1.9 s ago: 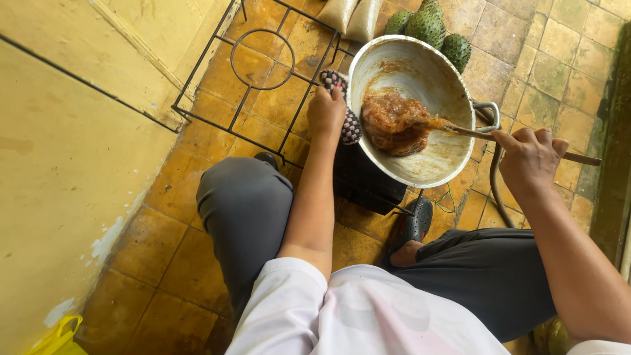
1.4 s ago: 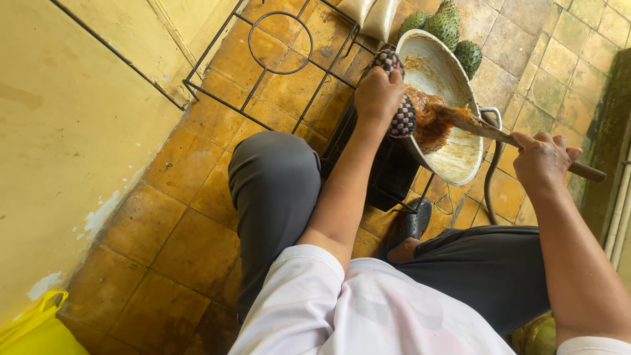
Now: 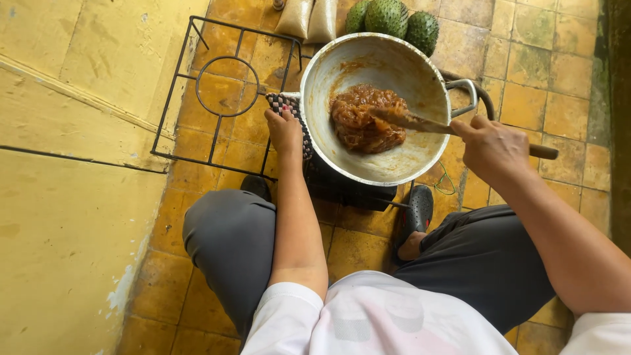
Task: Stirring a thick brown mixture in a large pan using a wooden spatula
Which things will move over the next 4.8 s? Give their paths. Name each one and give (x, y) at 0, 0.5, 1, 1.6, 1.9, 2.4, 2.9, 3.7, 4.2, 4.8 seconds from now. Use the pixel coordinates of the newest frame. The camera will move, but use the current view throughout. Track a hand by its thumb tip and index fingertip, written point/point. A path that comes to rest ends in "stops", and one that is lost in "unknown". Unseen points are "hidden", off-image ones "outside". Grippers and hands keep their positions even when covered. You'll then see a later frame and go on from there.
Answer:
wooden spatula: (454, 130) (451, 126) (469, 106) (430, 69) (409, 64) (426, 113) (490, 113) (456, 99) (435, 74) (397, 76)
right hand: (474, 137)/(450, 125) (454, 134)/(450, 117) (469, 116)/(472, 107) (443, 78)/(429, 58) (420, 75)/(407, 59) (445, 121)/(423, 110) (498, 124)/(492, 129) (466, 107)/(464, 108) (446, 84)/(436, 61) (403, 87)/(391, 74)

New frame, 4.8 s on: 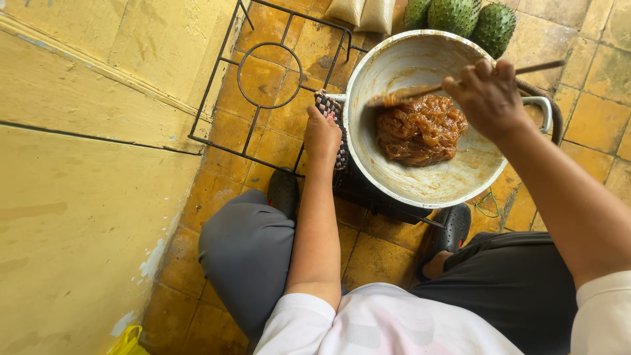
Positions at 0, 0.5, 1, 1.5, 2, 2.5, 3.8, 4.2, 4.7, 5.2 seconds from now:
wooden spatula: (456, 85) (538, 91) (490, 83) (471, 106) (559, 129) (532, 123) (521, 158) (490, 173) (475, 175) (457, 176)
right hand: (460, 98)/(449, 81) (552, 106)/(535, 84) (499, 96)/(485, 79) (477, 114)/(468, 109) (545, 144)/(549, 122) (539, 136)/(530, 129) (529, 157)/(535, 178) (499, 174)/(504, 185) (483, 177)/(478, 179) (469, 180)/(461, 178)

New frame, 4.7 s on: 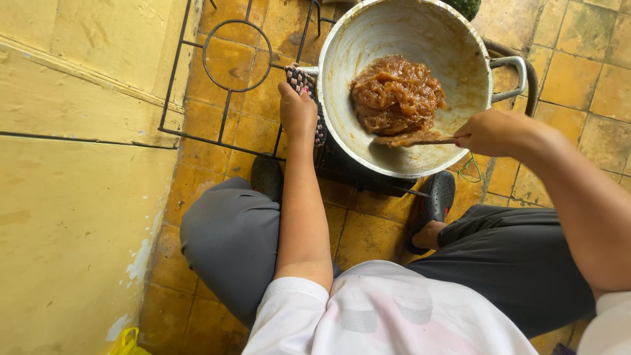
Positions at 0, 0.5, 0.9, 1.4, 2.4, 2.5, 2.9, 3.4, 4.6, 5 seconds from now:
wooden spatula: (454, 139) (437, 142) (451, 151) (404, 126) (402, 111) (415, 122) (456, 134) (430, 139) (385, 126) (459, 107)
right hand: (462, 140)/(457, 143) (449, 144)/(441, 143) (471, 152)/(458, 152) (407, 131)/(405, 128) (404, 102)/(396, 113) (423, 115)/(414, 127) (468, 129)/(454, 137) (437, 143)/(427, 148) (388, 141)/(392, 140) (468, 111)/(460, 118)

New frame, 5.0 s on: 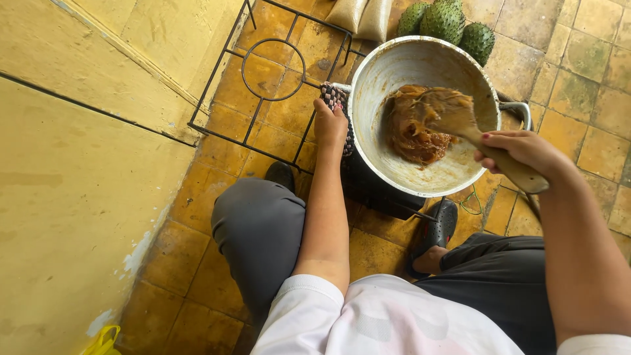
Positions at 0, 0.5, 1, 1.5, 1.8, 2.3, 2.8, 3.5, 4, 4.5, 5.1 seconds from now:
wooden spatula: (475, 137) (480, 136) (461, 167) (411, 153) (464, 137) (507, 145) (483, 148) (495, 153) (533, 140) (521, 138) (416, 147)
right hand: (484, 141)/(475, 147) (486, 145)/(475, 148) (480, 185)/(471, 170) (414, 178)/(419, 170) (465, 144)/(458, 142) (515, 155)/(507, 150) (495, 161)/(487, 153) (505, 166)/(498, 158) (544, 156)/(533, 142) (534, 145)/(521, 133) (420, 158)/(424, 159)

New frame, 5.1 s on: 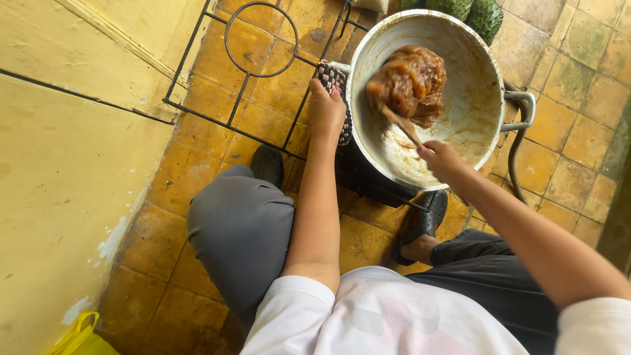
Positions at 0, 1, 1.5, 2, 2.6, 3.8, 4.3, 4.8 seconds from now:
wooden spatula: (414, 138) (495, 139) (520, 120) (488, 152) (527, 122) (467, 149) (452, 160) (480, 137)
right hand: (417, 151)/(420, 150) (502, 153)/(474, 151) (525, 138)/(493, 137) (502, 172)/(497, 168) (527, 126)/(536, 130) (479, 155)/(456, 154) (466, 154)/(447, 166) (490, 155)/(483, 154)

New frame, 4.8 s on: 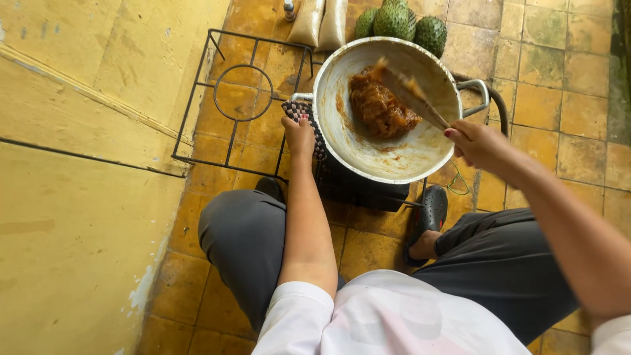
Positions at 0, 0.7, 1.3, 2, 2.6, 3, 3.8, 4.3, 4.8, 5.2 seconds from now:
wooden spatula: (439, 120) (431, 157) (367, 109) (433, 122) (479, 150) (471, 114) (410, 69) (471, 115) (485, 105) (439, 72)
left hand: (304, 119)/(297, 120) (304, 120)/(288, 115) (308, 121)/(298, 118) (303, 119)/(294, 116) (305, 119)/(287, 113) (302, 123)/(285, 114) (301, 120)/(282, 113) (302, 119)/(296, 117) (303, 119)/(296, 116) (306, 121)/(288, 114)
right hand: (451, 133)/(448, 136) (437, 163)/(436, 156) (369, 111)/(362, 122) (439, 129)/(430, 144) (486, 153)/(493, 166) (471, 120)/(474, 101) (416, 71)/(403, 68) (500, 111)/(486, 110) (486, 113)/(488, 98) (451, 81)/(445, 66)

